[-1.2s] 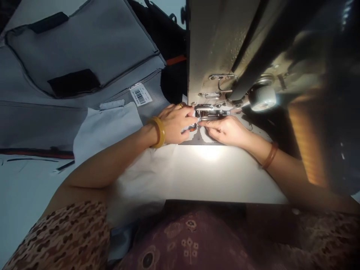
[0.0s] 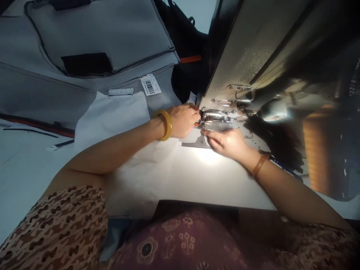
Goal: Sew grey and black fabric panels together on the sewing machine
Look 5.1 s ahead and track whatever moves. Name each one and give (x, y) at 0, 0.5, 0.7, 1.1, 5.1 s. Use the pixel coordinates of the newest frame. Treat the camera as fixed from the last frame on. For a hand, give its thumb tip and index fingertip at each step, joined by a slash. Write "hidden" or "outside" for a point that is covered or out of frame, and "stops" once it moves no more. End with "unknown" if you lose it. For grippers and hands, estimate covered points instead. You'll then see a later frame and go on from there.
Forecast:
grey and black fabric seat cover: (112, 73) (110, 73) (105, 72) (89, 71) (56, 109)
left hand: (192, 123)/(195, 119) (191, 123)/(196, 120) (192, 123)/(196, 118) (189, 123)/(196, 119) (144, 144)/(148, 140)

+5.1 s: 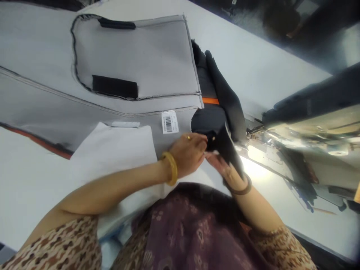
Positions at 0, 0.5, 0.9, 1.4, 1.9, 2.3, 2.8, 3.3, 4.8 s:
grey and black fabric seat cover: (135, 101) (139, 97) (136, 97) (135, 98) (143, 69) (144, 87) (128, 75) (116, 124) (158, 153)
left hand: (204, 149)/(204, 146) (204, 127)/(200, 128) (207, 124)/(188, 127) (178, 112)/(170, 110) (192, 124)/(176, 123) (167, 134)/(177, 115) (90, 87)/(85, 88) (144, 187)/(131, 189) (217, 136)/(221, 132)

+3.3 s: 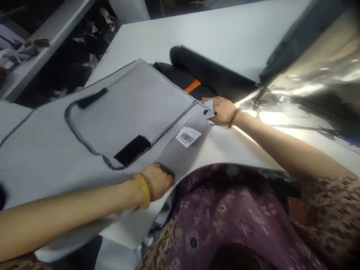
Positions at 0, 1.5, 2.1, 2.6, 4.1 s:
grey and black fabric seat cover: (138, 139) (175, 150) (181, 140) (180, 128) (186, 115)
left hand: (175, 182)/(165, 186) (224, 118)/(227, 113) (227, 129)/(231, 125) (233, 121)/(227, 124) (235, 116)/(235, 118)
right hand: (205, 116)/(200, 112) (236, 145)/(232, 150) (236, 152)/(235, 155) (242, 139)/(238, 143) (246, 125)/(243, 127)

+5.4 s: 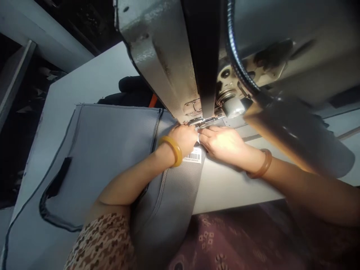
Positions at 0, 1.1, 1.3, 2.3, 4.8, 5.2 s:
grey and black fabric seat cover: (127, 157) (125, 152) (124, 152) (117, 154) (105, 250) (102, 203)
left hand: (189, 136)/(190, 137) (189, 133)/(190, 137) (189, 132)/(190, 135) (186, 138)/(191, 138) (144, 209)/(146, 204) (174, 224)/(178, 205)
right hand: (203, 138)/(202, 144) (202, 141)/(205, 145) (201, 142)/(206, 145) (204, 142)/(198, 144) outside (225, 137)/(223, 126)

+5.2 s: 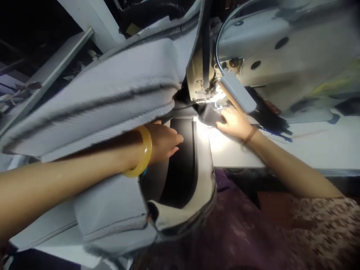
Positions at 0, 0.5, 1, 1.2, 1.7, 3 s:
grey and black fabric seat cover: (132, 131) (124, 132) (130, 145) (131, 144) (136, 135) (142, 135)
left hand: (173, 150)/(177, 147) (100, 130)/(110, 121) (135, 122)/(141, 126) (186, 142)/(200, 134) (186, 117)/(192, 117) unknown
right hand: (220, 121)/(220, 115) (195, 145)/(181, 142) (201, 162)/(193, 158) (208, 169)/(200, 165) (212, 152)/(202, 152) (191, 130)/(190, 127)

